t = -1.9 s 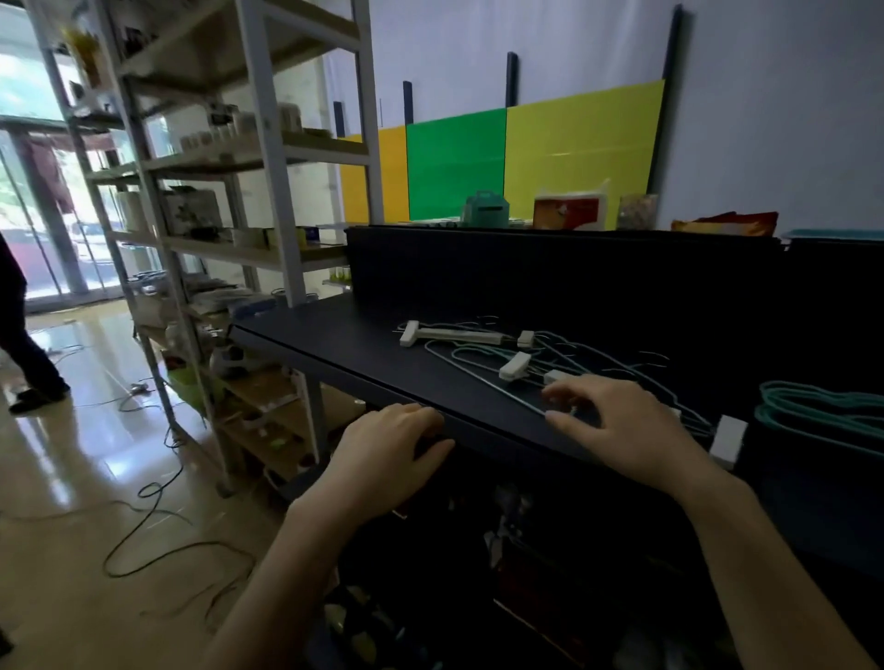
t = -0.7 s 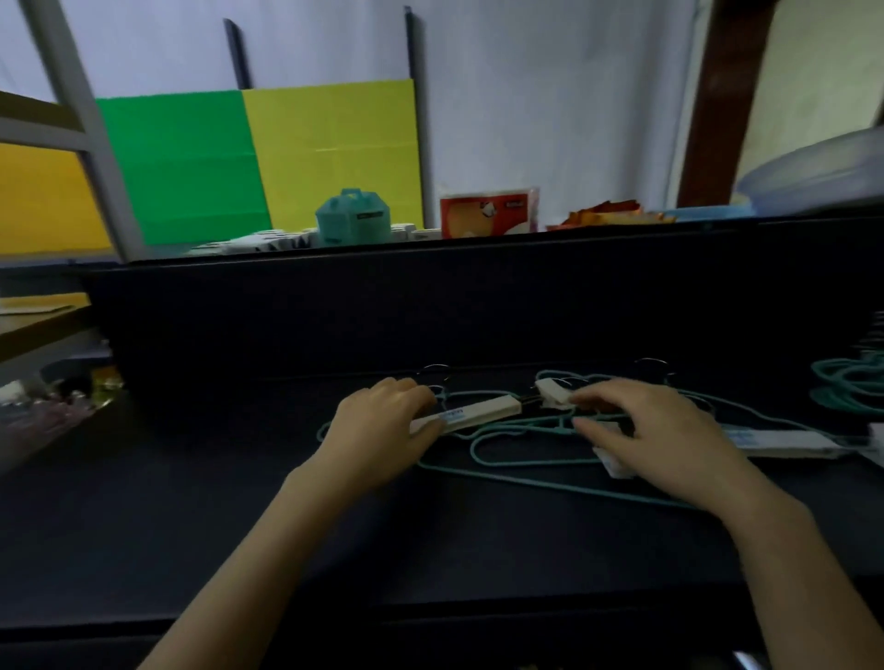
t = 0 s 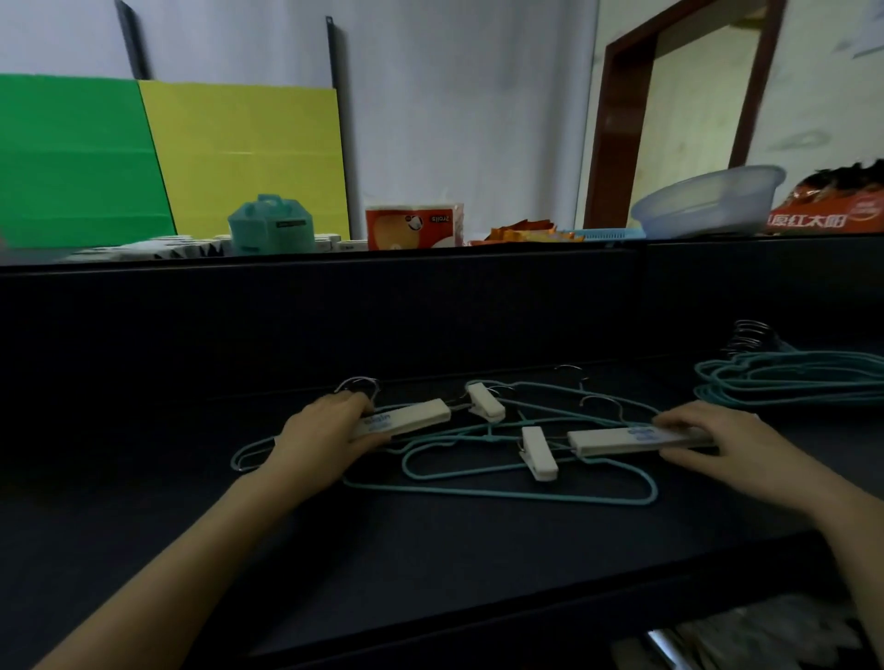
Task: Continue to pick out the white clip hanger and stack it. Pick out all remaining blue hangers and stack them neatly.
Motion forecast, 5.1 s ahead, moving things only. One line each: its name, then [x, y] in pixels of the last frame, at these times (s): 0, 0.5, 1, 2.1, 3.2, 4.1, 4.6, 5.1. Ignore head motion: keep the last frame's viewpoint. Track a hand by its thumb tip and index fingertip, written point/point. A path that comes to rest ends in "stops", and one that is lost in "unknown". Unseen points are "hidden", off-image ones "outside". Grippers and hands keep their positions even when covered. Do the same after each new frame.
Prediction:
white clip hanger: [381, 423] [367, 408] [399, 383] outside outside outside hidden hidden
white clip hanger: [642, 438] [635, 426] [684, 411] outside outside outside outside hidden
left hand: [394, 424]/[377, 406] [379, 411]/[369, 376] [409, 394]/[402, 356] outside outside outside outside outside
right hand: [659, 454]/[646, 421] [649, 441]/[643, 419] [701, 427]/[685, 409] outside outside outside outside outside

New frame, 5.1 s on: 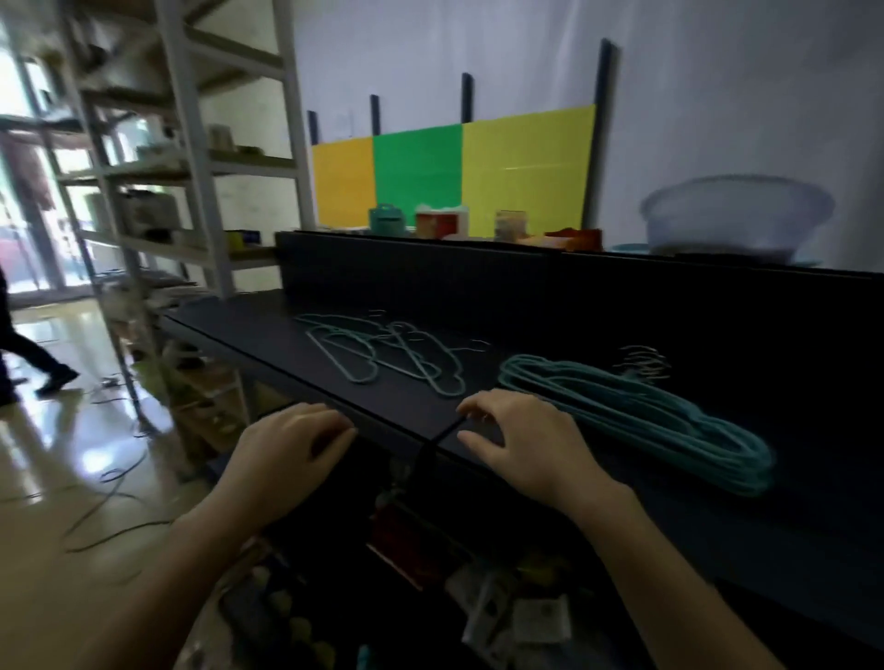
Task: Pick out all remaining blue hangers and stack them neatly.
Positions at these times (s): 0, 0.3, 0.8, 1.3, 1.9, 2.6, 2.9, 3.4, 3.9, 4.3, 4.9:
teal hanger: [352, 326] [352, 326] [352, 326] [352, 326] [352, 326] [351, 325] [348, 322] [325, 296] [358, 288] [445, 358] [589, 400]
teal hanger: [431, 356] [431, 356] [431, 356] [431, 356] [428, 352] [350, 307] [352, 312] [349, 312] [361, 316] [429, 422] [640, 474]
left hand: [353, 432]/[353, 434] [205, 426]/[211, 423] [258, 369]/[265, 369] [316, 333]/[324, 330] [316, 318]/[327, 311] [323, 324]/[343, 309] [320, 321]/[343, 305] [305, 300]/[318, 270] [318, 294]/[350, 267] [391, 361]/[428, 323] [533, 405]/[563, 354]
right hand: [450, 424]/[450, 399] [302, 406]/[309, 388] [327, 365]/[335, 353] [372, 350]/[386, 338] [403, 356]/[450, 352] [315, 308]/[378, 300] [318, 313]/[377, 305] [314, 313]/[375, 307] [317, 322]/[389, 305] [358, 430]/[482, 416] [553, 492]/[729, 466]

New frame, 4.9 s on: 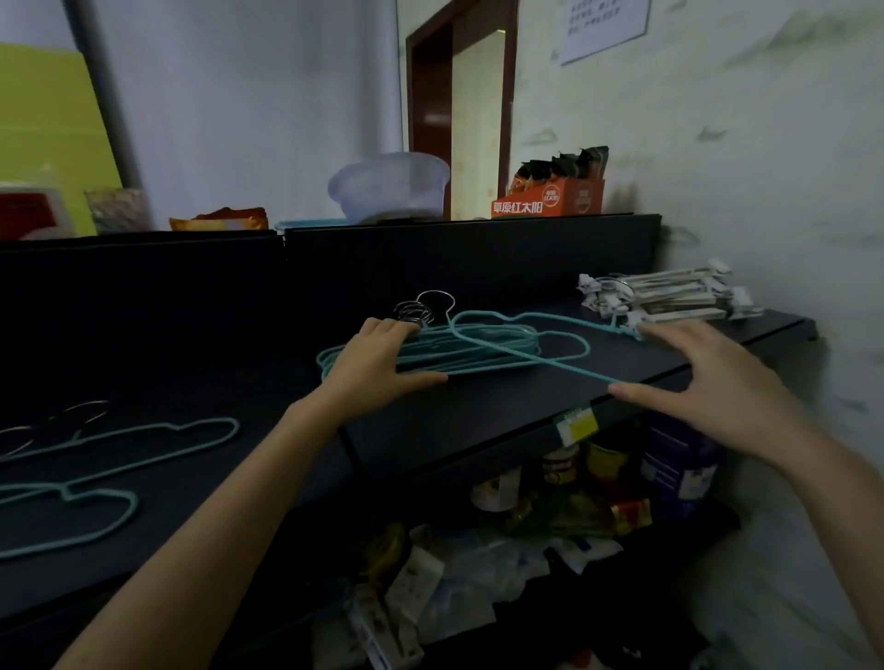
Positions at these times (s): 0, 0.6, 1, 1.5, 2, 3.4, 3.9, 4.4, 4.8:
teal hanger: [453, 349] [436, 342] [439, 338] hidden hidden hidden hidden hidden hidden
teal hanger: [605, 352] [505, 292] [452, 303] [441, 329] hidden hidden hidden hidden hidden
teal hanger: [21, 518] [21, 518] [21, 518] [21, 518] [21, 518] outside outside outside [57, 381]
teal hanger: [90, 457] [90, 457] [90, 457] [90, 457] [90, 457] [63, 458] [53, 470] [67, 407] [297, 266]
left hand: [445, 373]/[420, 321] [426, 351]/[405, 318] [414, 352]/[399, 327] [283, 363]/[291, 350] [178, 457]/[172, 451] outside outside outside [18, 416]/[13, 348]
right hand: [614, 389]/[627, 321] [516, 308]/[514, 269] [462, 318]/[453, 285] [439, 343]/[424, 309] [356, 370]/[328, 352] [121, 469]/[156, 404] [80, 463]/[131, 407] [73, 427]/[146, 367] [320, 286]/[366, 266]

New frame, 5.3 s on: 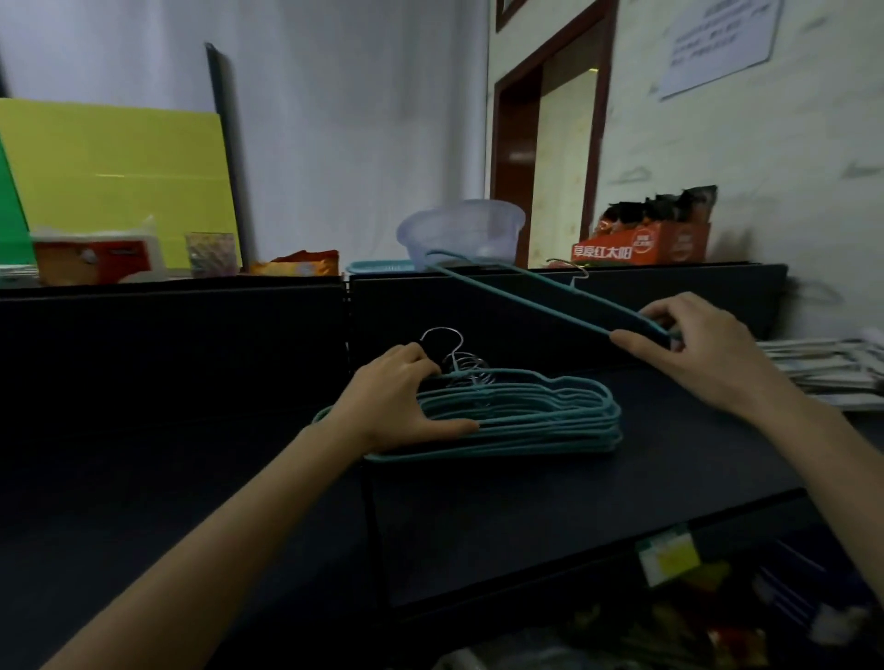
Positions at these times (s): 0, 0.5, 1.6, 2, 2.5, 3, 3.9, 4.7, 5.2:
teal hanger: [463, 401] [495, 405] hidden hidden hidden hidden hidden hidden hidden
teal hanger: [566, 301] [548, 350] [487, 405] hidden hidden hidden hidden hidden hidden
left hand: [477, 421]/[441, 367] [508, 421]/[464, 371] [398, 423]/[389, 422] [413, 424]/[390, 426] [413, 429]/[390, 428] [397, 428]/[397, 412] [408, 422]/[396, 422] [384, 419]/[368, 430] [369, 439]/[358, 438]
right hand: [615, 335]/[635, 324] [607, 368]/[601, 355] [576, 406]/[582, 411] [571, 415]/[580, 412] [572, 425]/[582, 412] [589, 420]/[593, 415] [568, 423]/[573, 422] [590, 421]/[609, 420] [607, 435]/[622, 443]

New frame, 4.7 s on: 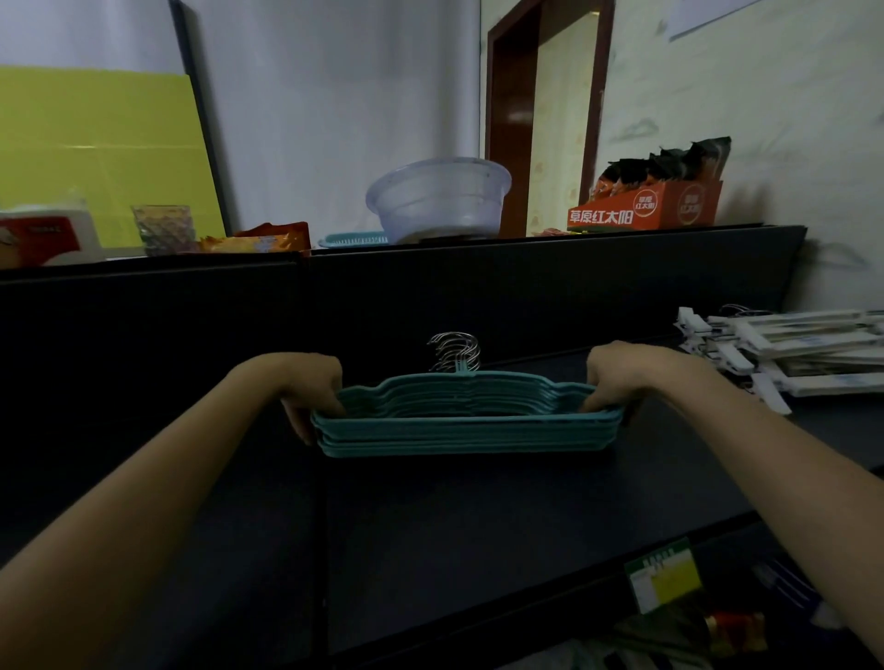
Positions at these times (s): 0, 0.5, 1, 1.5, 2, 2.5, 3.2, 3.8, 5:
left hand: [346, 415]/[327, 428] [331, 437]/[320, 436] [333, 430]/[321, 429] [338, 423]/[329, 420] [340, 407]/[348, 403] [357, 410]/[349, 408] [337, 408]/[316, 428] [336, 416]/[320, 426] [361, 412]/[355, 414]
right hand: [580, 412]/[602, 411] [598, 429]/[615, 437] [596, 406]/[608, 414] [595, 400]/[607, 401] [581, 400]/[583, 403] [560, 412]/[571, 408] [591, 404]/[618, 405] [593, 413]/[617, 413] [580, 409]/[584, 406]

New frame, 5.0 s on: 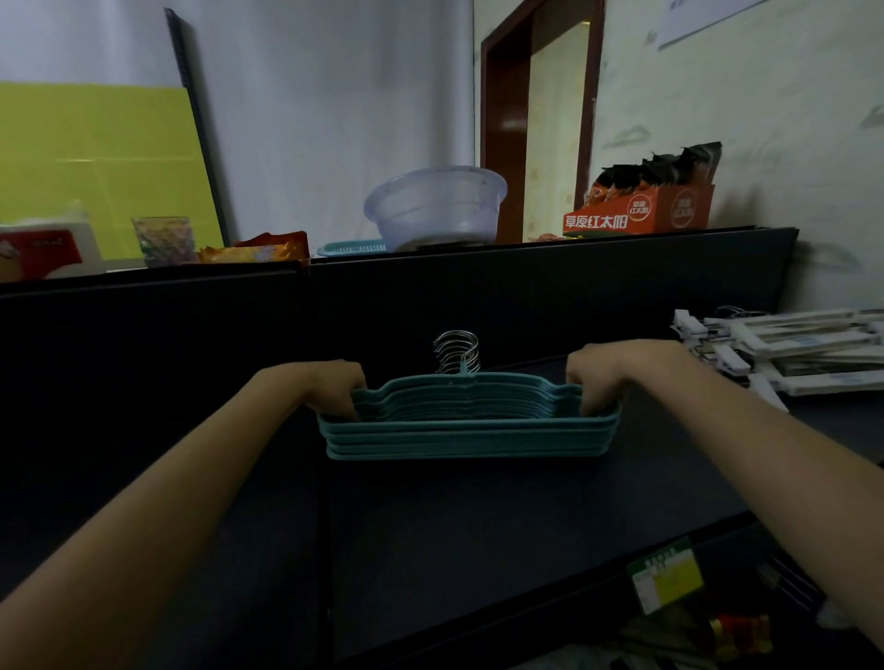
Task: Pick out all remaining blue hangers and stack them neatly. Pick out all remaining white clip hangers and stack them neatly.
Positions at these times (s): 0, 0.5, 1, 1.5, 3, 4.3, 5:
stack of teal hangers: [468, 417] [468, 416] [468, 416] [469, 417] [517, 434] [731, 386] [731, 386]
pile of white clip hangers: [794, 354] [794, 354] [794, 354] [794, 354] [794, 354] [822, 348] [851, 340]
left hand: [362, 419]/[356, 421] [366, 412]/[362, 414] [339, 352]/[363, 399] [320, 381]/[361, 401] [370, 415]/[391, 428] [732, 322]/[744, 330] [765, 319]/[743, 325]
right hand: [580, 412]/[583, 409] [571, 407]/[577, 405] [578, 357]/[563, 384] [602, 370]/[561, 400] [626, 362]/[596, 391] outside outside

